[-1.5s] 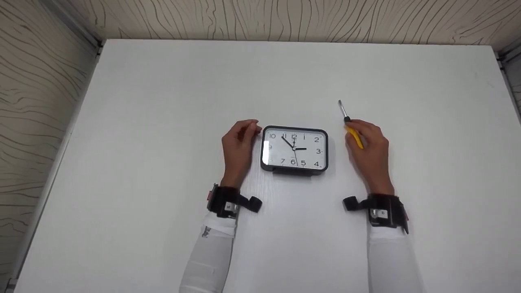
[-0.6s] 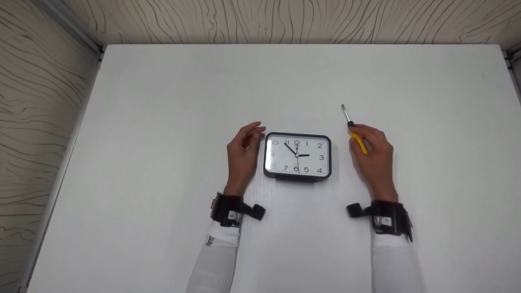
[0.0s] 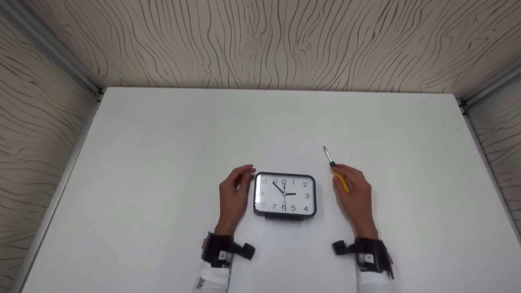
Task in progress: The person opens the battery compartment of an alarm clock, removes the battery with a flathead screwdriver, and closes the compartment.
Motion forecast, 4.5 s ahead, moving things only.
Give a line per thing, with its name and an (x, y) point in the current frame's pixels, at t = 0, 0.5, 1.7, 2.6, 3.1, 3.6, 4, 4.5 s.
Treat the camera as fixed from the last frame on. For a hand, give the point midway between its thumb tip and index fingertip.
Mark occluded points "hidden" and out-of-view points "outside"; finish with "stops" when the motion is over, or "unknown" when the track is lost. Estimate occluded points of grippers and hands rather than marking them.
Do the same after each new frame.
black rectangular alarm clock: (285, 195) (285, 195) (285, 195) (284, 186) stops
yellow-handled flathead screwdriver: (336, 170) (336, 170) (336, 170) (335, 171) (336, 172) (337, 172) (332, 164) (329, 160)
left hand: (258, 177) (256, 178) (259, 179) (275, 186) (272, 183) (296, 206) (340, 260) (368, 285)
right hand: (339, 180) (339, 180) (339, 180) (343, 180) (344, 178) (345, 177) (345, 161) (348, 146)

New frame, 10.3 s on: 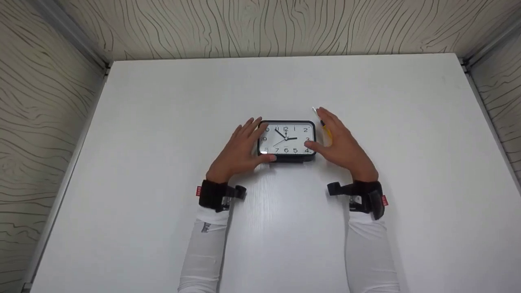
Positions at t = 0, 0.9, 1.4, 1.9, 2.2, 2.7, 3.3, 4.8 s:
black rectangular alarm clock: (287, 141) (287, 140) (286, 137) (286, 130) (287, 131) (288, 135) (284, 141) (278, 140)
left hand: (278, 147) (282, 151) (288, 149) (283, 142) (286, 141) (285, 139) (285, 141) (275, 142)
right hand: (317, 133) (305, 147) (301, 147) (305, 139) (303, 140) (299, 141) (295, 148) (300, 157)

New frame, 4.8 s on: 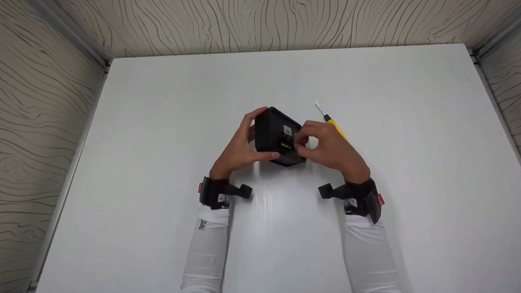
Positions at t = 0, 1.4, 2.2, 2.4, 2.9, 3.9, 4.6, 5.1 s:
black rectangular alarm clock: (281, 137) (283, 144) (290, 149) stops
yellow-handled flathead screwdriver: (331, 122) (331, 122) (327, 123) (334, 117) (326, 123) (298, 144) (333, 148) (346, 133)
small black battery cover: (288, 142) (345, 152) (351, 154) stops
left hand: (278, 138) (267, 150) (274, 157) (274, 158) (274, 158) (275, 157) (274, 157) (272, 149)
right hand: (304, 153) (349, 160) (341, 137) (349, 121) (336, 119) (300, 148) (350, 152) (364, 145)

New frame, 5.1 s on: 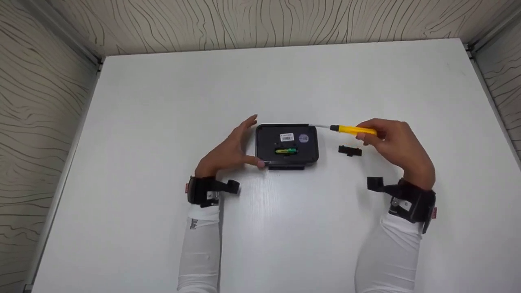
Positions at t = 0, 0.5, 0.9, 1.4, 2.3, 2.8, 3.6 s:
small black battery cover: (350, 151) (350, 151) (350, 151) (350, 151) (347, 144) (336, 129) (285, 149)
green and gold battery: (286, 151) (279, 146) (273, 143) (266, 138) (227, 136) stops
left hand: (269, 147) (302, 163) (303, 162) (275, 136) (227, 141) (229, 139) (285, 153)
right hand: (361, 141) (361, 136) (359, 139) (360, 141) (353, 155) (340, 135) (294, 157)

